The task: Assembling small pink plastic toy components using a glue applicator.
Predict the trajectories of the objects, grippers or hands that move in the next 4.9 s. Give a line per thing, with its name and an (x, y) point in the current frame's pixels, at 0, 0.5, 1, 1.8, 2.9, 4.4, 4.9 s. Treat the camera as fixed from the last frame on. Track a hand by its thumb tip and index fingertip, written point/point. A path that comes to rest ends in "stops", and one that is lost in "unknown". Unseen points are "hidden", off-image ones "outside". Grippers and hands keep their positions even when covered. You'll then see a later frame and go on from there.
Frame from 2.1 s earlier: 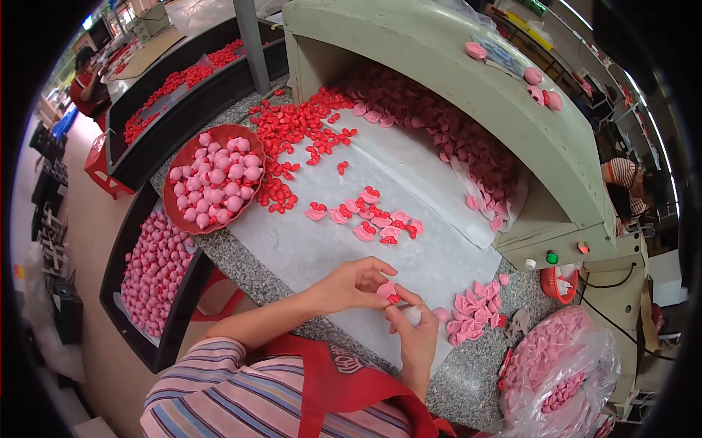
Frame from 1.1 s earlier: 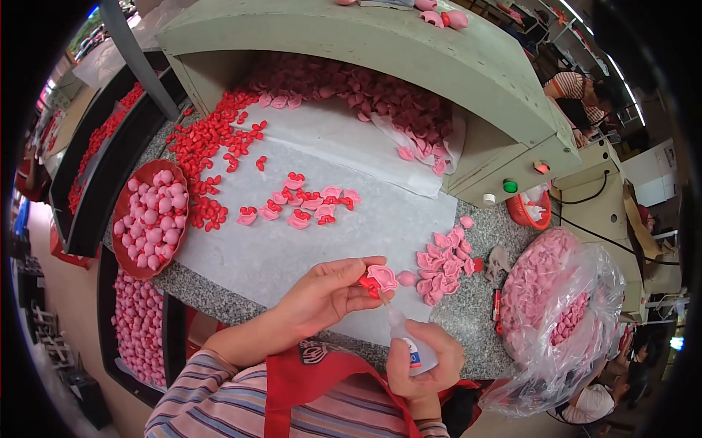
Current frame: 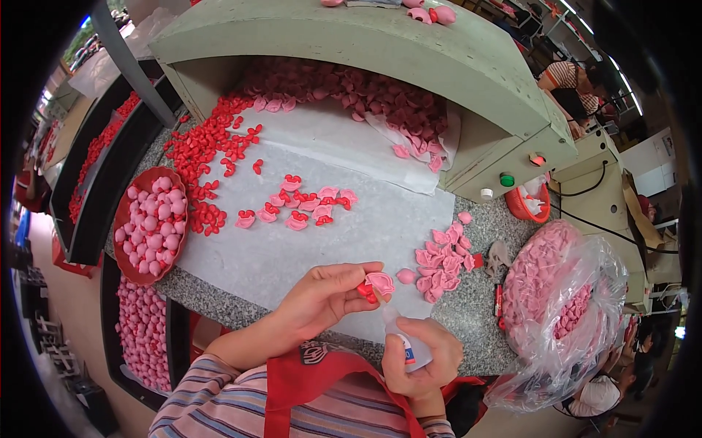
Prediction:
pink toy half with red feet: (376, 286) (373, 284) (368, 281) (364, 274) (363, 270) (368, 277) (362, 270)
small translucent glue bottle: (407, 346) (413, 342) (422, 338) (421, 336) (408, 338) (399, 345) (466, 316)
left hand: (355, 268)/(380, 267) (353, 269)/(375, 265) (347, 267)/(368, 260) (339, 259)/(365, 254) (339, 256)/(363, 250) (345, 265)/(368, 258) (353, 265)/(360, 253)
right hand: (392, 332)/(406, 320) (398, 329)/(415, 318) (407, 327)/(421, 314) (409, 326)/(423, 314) (394, 328)/(411, 315) (383, 332)/(398, 319) (462, 317)/(471, 302)

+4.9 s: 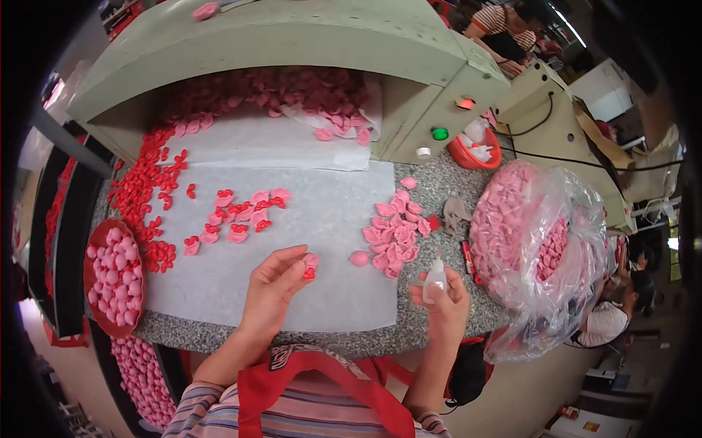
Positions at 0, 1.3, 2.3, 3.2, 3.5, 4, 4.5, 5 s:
pink toy half with red feet: (310, 265) (295, 254) (293, 248) (309, 244) (328, 268) (279, 246) (277, 255) (315, 275)
small translucent glue bottle: (435, 284) (374, 291) (430, 272) (399, 281) (404, 290) (347, 295) (344, 301) (364, 302)
plain pink toy half shell: hidden hidden (411, 254) (374, 267) (385, 283) (332, 285) (329, 294) (327, 280)
left hand: (298, 263)/(304, 248) (277, 246)/(292, 245) (271, 243)/(289, 240) (290, 232)/(304, 229) (300, 255)/(321, 247) (251, 245)/(271, 229) (251, 252)/(272, 238) (300, 278)/(313, 259)
right hand: (430, 287)/(437, 268) (358, 289)/(367, 277) (418, 265)/(412, 243) (373, 279)/(362, 267) (400, 288)/(373, 268) (331, 291)/(346, 283) (342, 297)/(328, 284) (324, 296)/(334, 270)

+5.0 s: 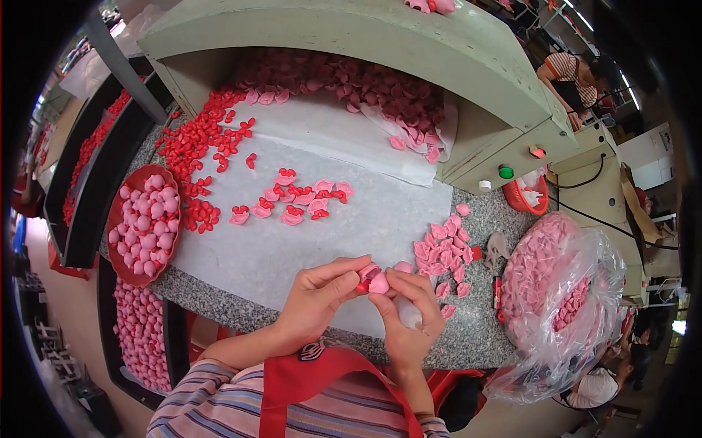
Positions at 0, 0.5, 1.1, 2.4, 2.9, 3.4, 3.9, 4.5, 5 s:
pink toy half with red feet: (367, 276) (371, 282) (370, 291) (371, 295) (376, 291) (367, 277) (360, 287) (357, 285) (355, 278)
small translucent glue bottle: (408, 312) (409, 314) (404, 328) (407, 318) (415, 307) (396, 308) (394, 319) (377, 326) (385, 316)
plain pink toy half shell: (378, 284) (379, 287) (376, 294) (370, 299) (376, 293) (362, 279) (354, 289) (352, 287) (350, 283)
left hand: (353, 275)/(368, 260) (359, 286)/(373, 268) (366, 310)/(374, 277) (354, 297)/(372, 278) (364, 303)/(374, 276) (348, 267)/(367, 254) (348, 296)/(363, 274) (340, 288)/(361, 277) (333, 280)/(353, 273)
right hand: (370, 298)/(389, 276) (369, 300)/(388, 282) (373, 304)/(387, 295) (360, 317)/(383, 292) (369, 311)/(385, 283) (355, 294)/(384, 278) (359, 304)/(378, 289) (357, 302)/(372, 287) (357, 293)/(377, 289)

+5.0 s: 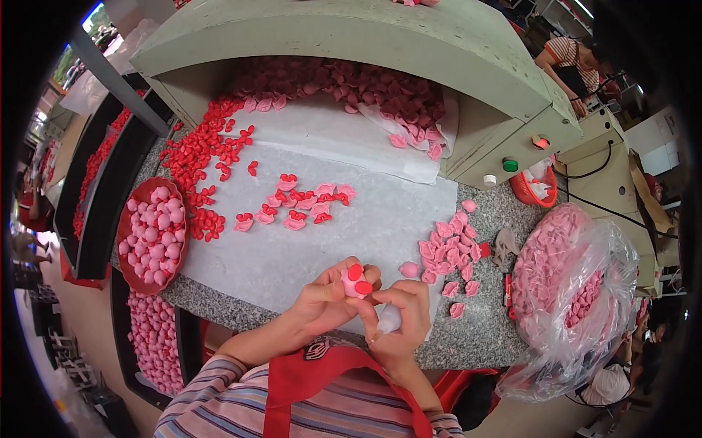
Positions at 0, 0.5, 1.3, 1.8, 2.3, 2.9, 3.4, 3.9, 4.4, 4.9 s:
pink toy half with red feet: (356, 281) (358, 285) (364, 307) (371, 305) (371, 306) (375, 304) stops
small translucent glue bottle: (388, 319) (388, 323) (411, 307) (409, 304) (407, 304) (426, 316) (419, 316) (409, 318) stops
plain pink toy half shell: (352, 287) (352, 289) (359, 306) (365, 303) (367, 302) (370, 305) stops
left hand: (334, 284)/(355, 277) (338, 293)/(360, 282) (349, 316)/(379, 293) (354, 306)/(380, 289) (363, 308)/(386, 292) (371, 326)/(373, 295) (369, 314)/(381, 295) (363, 303)/(371, 301) (363, 309)/(365, 303) (365, 305)/(365, 302)
right hand: (360, 296)/(379, 292) (360, 300)/(374, 296) (382, 309)/(375, 275) (377, 315)/(372, 287) (375, 314)/(373, 290) (379, 320)/(395, 293) (372, 320)/(385, 295) (359, 319)/(382, 290) (356, 326)/(374, 294) (357, 318)/(374, 294)

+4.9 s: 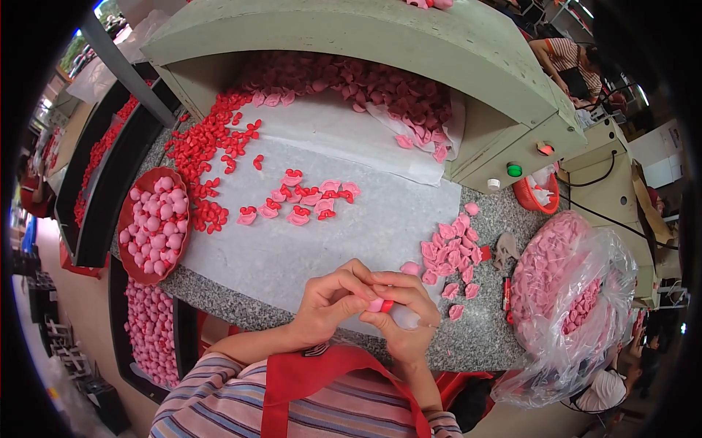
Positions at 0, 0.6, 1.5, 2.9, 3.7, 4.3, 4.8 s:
pink toy half with red feet: (380, 304) (375, 302) (369, 274) (369, 290) (362, 293) (364, 308) (378, 295)
small translucent glue bottle: (405, 316) (403, 316) (405, 304) (409, 295) (398, 294) (402, 311) (413, 304)
plain pink toy half shell: (375, 306) (371, 302) (366, 278) (366, 288) (358, 289) (365, 303) (372, 295)
left hand: (367, 302)/(367, 299) (358, 304)/(362, 298) (354, 266)/(368, 252) (363, 298)/(374, 272) (351, 299)/(370, 257) (353, 311)/(370, 278) (369, 314)/(375, 281)
right hand: (358, 315)/(376, 291) (355, 315)/(375, 287) (363, 293)/(385, 269) (378, 295)/(373, 270) (369, 300)/(366, 271) (369, 319)/(371, 286) (375, 308)/(383, 282)

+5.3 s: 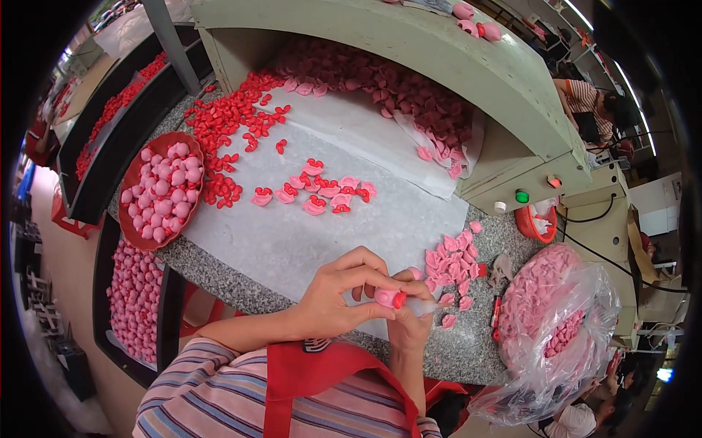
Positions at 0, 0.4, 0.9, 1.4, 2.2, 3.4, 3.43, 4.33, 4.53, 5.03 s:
pink toy half with red feet: (391, 297) (390, 288) (388, 284) (385, 286) (381, 297) (386, 281) (385, 279) (363, 275) (341, 262) hidden
small translucent glue bottle: (419, 306) (412, 299) (411, 304) (416, 307) (410, 320) (416, 308) (417, 307) (401, 304) (376, 288) (368, 283)
plain pink toy half shell: (385, 297) (386, 290) (384, 286) (383, 287) (376, 296) (382, 281) (380, 280) (365, 280) (342, 267) hidden
left hand: (388, 312)/(396, 288) (392, 301)/(394, 278) (387, 293)/(393, 268) (382, 292)/(394, 270) (373, 311)/(390, 286) (373, 284)/(384, 270) (371, 283)/(383, 268) (353, 275)/(375, 263) (332, 263)/(345, 246) (249, 196)/(233, 173)
right hand: (397, 312)/(400, 286) (395, 301)/(394, 279) (405, 290)/(406, 268) (396, 289)/(398, 277) (379, 308)/(396, 295) (380, 296)/(403, 282) (379, 295)/(402, 282) (362, 290)/(382, 284) (344, 279)/(358, 270) (343, 276)/(352, 264)

